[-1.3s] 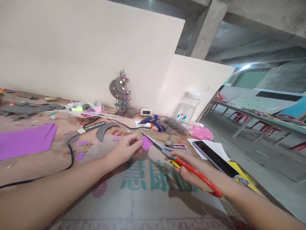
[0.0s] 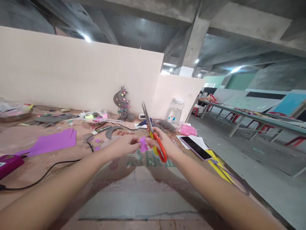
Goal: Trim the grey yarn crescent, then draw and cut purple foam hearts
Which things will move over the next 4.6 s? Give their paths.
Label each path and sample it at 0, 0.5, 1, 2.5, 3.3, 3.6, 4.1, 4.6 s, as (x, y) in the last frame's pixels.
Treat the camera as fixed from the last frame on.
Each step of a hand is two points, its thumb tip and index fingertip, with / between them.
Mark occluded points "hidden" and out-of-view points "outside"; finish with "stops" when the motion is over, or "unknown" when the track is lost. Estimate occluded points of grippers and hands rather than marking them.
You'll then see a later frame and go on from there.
red and yellow handled scissors: (153, 135) (162, 126) (158, 145) (158, 148) stops
small purple foam square: (142, 141) (150, 131) (140, 122) (142, 127) stops
left hand: (142, 145)/(136, 149) (148, 133)/(143, 139) (139, 122)/(139, 131) (145, 129)/(145, 137) (145, 130)/(147, 138) (145, 130)/(146, 138) (144, 130)/(144, 138) (142, 128)/(140, 139)
right hand: (143, 141)/(148, 133) (154, 127)/(157, 124) (154, 145)/(151, 146) (151, 148)/(150, 149) stops

